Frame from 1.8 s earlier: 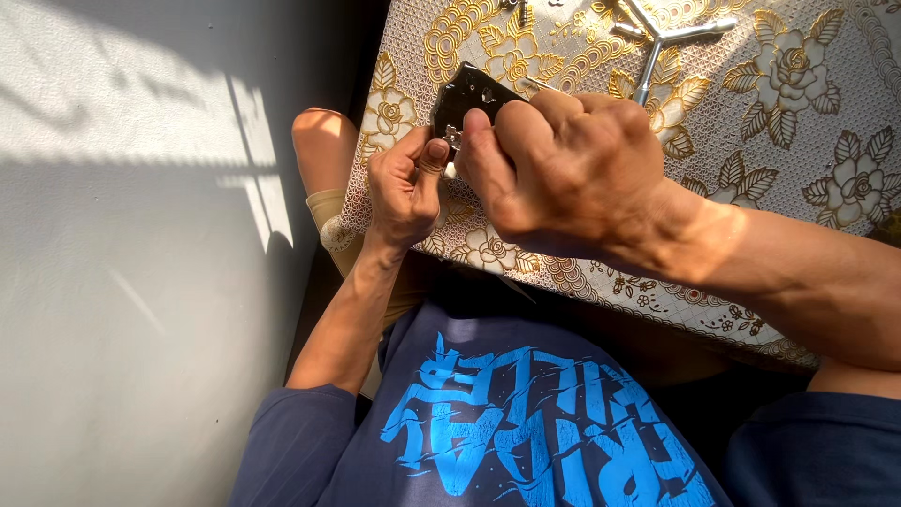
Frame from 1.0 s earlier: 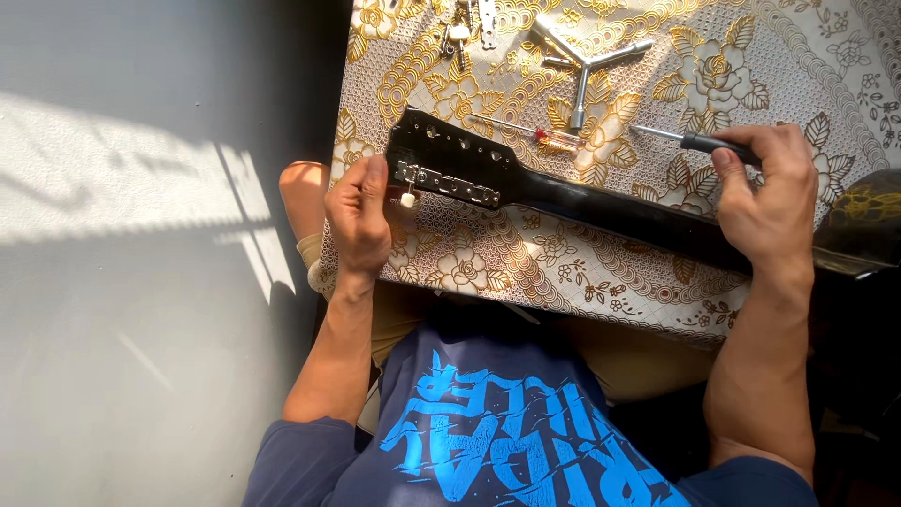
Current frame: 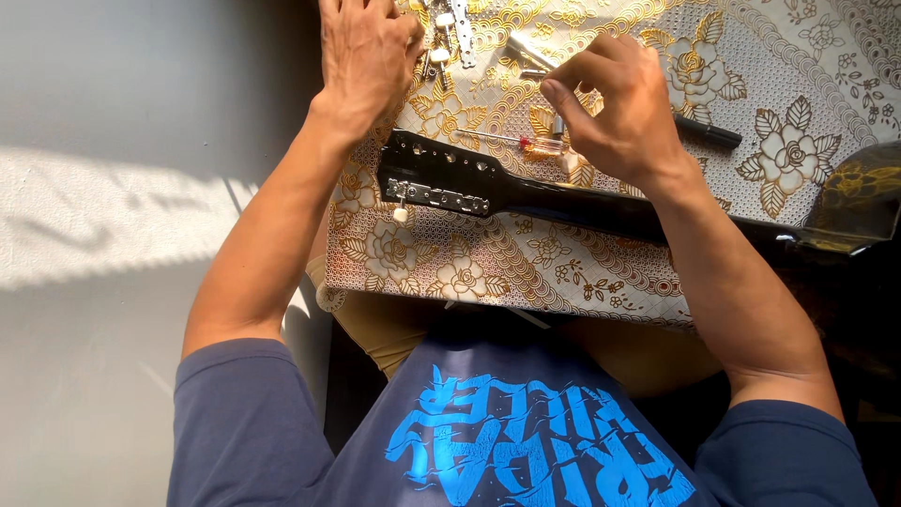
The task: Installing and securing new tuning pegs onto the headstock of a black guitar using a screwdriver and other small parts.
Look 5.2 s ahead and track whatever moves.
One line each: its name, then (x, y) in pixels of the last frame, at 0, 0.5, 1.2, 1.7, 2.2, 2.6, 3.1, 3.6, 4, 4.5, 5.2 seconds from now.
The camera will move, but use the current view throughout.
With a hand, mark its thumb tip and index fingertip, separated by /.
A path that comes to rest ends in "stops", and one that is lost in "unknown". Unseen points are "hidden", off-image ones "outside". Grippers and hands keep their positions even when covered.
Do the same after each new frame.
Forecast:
tuning peg with white knob: (412, 44) (428, 74) (437, 221) (425, 207) (424, 205) (421, 214) stops
left hand: (425, 38)/(412, 38) (434, 70)/(421, 63) (431, 234)/(425, 227) (422, 220)/(417, 212) (432, 202)/(367, 159) (432, 202)/(365, 172) (432, 201)/(363, 160) (431, 200)/(363, 163) (431, 218)/(401, 232) (433, 209)/(431, 230) (431, 211)/(359, 172)
right hand: (543, 88)/(557, 93) (509, 129)/(506, 126) (448, 199)/(448, 197) (432, 190)/(434, 181) (437, 188)/(438, 137) (452, 197)/(433, 148) (441, 192)/(436, 141) (440, 194)/(433, 145) (440, 197)/(438, 148) (441, 201)/(439, 147) (434, 203)/(436, 157)

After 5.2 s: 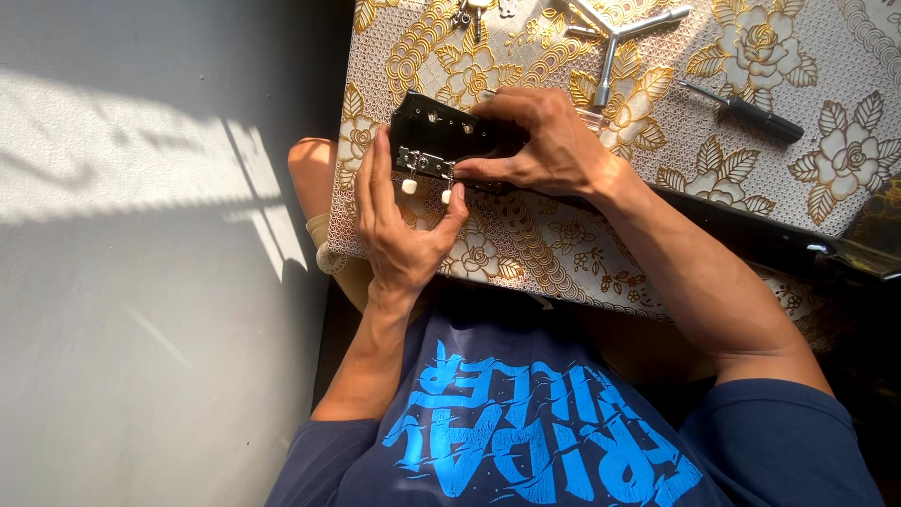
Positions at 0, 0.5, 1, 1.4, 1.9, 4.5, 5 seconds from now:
black guitar: (679, 208) (677, 209) (688, 215) (701, 219) (693, 212) (614, 201) (646, 209)
left hand: (457, 185)/(381, 135) (449, 182)/(380, 130) (375, 32)/(379, 27) outside (329, 122)/(344, 116) (430, 177)/(437, 202) (434, 176)/(441, 203)
right hand: (461, 177)/(467, 123) (459, 173)/(470, 117) (475, 154)/(467, 102) (475, 157)/(474, 114) (495, 199)/(463, 105) outside (580, 46)/(579, 60)

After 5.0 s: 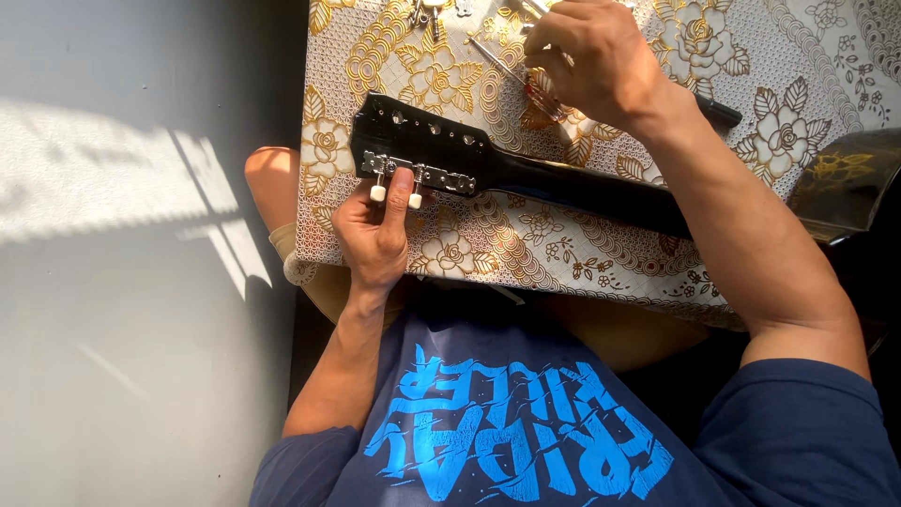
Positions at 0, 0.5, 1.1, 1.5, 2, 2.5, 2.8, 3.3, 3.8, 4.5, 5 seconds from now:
black guitar: (612, 196) (623, 195) (612, 197) (640, 199) (555, 193) (591, 188) (617, 196) (608, 192) stops
right hand: (537, 44)/(538, 58) (433, 180)/(442, 175) (426, 176)/(454, 148) (427, 178)/(449, 139) (430, 180)/(449, 144) (476, 90)/(480, 78) (549, 65)/(553, 60) (519, 81)/(524, 86) (432, 171)/(432, 174) stops

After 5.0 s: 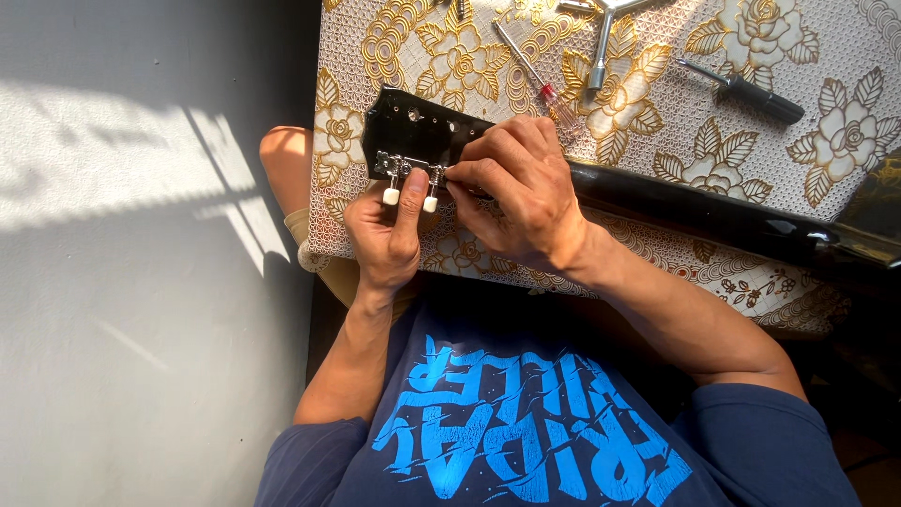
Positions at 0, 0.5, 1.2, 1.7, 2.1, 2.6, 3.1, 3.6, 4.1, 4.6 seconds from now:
black-handled screwdriver: (743, 90) (743, 90) (743, 90) (743, 90) (743, 90) (743, 90) (743, 90) (749, 94) (755, 100) (523, 189)
black guitar: (641, 200) (650, 193) (649, 192) (658, 192) (651, 194) (640, 193) (637, 194) (624, 191) (648, 204) (721, 222)
small brass gear: (442, 173) (447, 174) (446, 173) (506, 187) (456, 173) (442, 175) (446, 175) stops
right hand: (446, 178)/(449, 173) (452, 173)/(461, 173) (453, 176)/(458, 181) (517, 185)/(505, 176) (457, 176)/(460, 176) (443, 176)/(444, 178) (452, 179)/(450, 185) (626, 98)/(653, 69) (741, 107)/(775, 84) (533, 192)/(551, 190)

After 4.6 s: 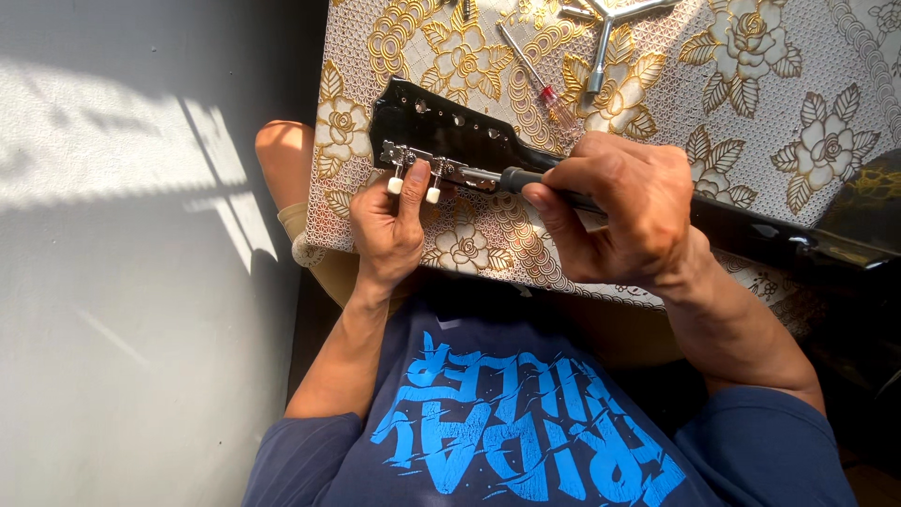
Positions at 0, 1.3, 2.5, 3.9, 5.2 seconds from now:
black-handled screwdriver: (528, 182) (476, 190) (463, 192) (453, 193) (466, 153)
black guitar: (711, 223) (468, 140) (461, 141) (463, 137) (473, 105)
left hand: (423, 169)/(427, 206) (425, 173)/(428, 208) (424, 172)/(420, 216) (424, 175)/(425, 212) (434, 143)/(433, 182)
right hand: (538, 184)/(555, 183) (460, 202)/(542, 195) (437, 219)/(522, 187) (456, 218)/(498, 200) (511, 174)/(522, 175)

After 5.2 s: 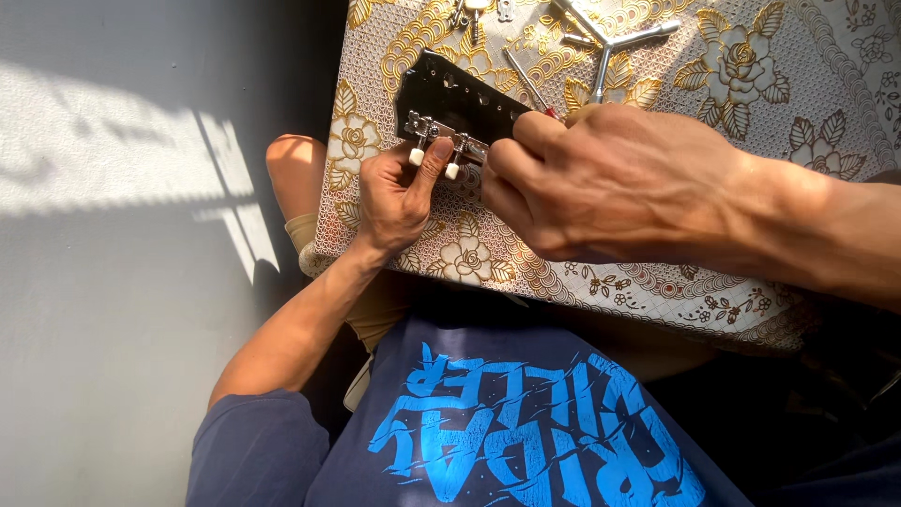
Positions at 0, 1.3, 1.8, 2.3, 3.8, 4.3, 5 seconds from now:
black-handled screwdriver: (481, 155) hidden hidden hidden (733, 91) stops
black guitar: (486, 113) (463, 102) (470, 112) (481, 108) (652, 190) (694, 200) (694, 200)
tuning peg with white knob: hidden hidden hidden hidden outside (519, 50) (556, 115)
left hand: (448, 149)/(444, 186) (451, 152)/(439, 188) (447, 153)/(438, 194) (450, 149)/(423, 201) (441, 161)/(432, 192) (445, 174)/(391, 140) (471, 195)/(412, 139)
right hand: (524, 177)/(534, 178) (504, 179)/(512, 162) (519, 171)/(531, 153) (528, 173)/(542, 173) (479, 31)/outside (534, 60)/(521, 57) (579, 116)/(577, 103)

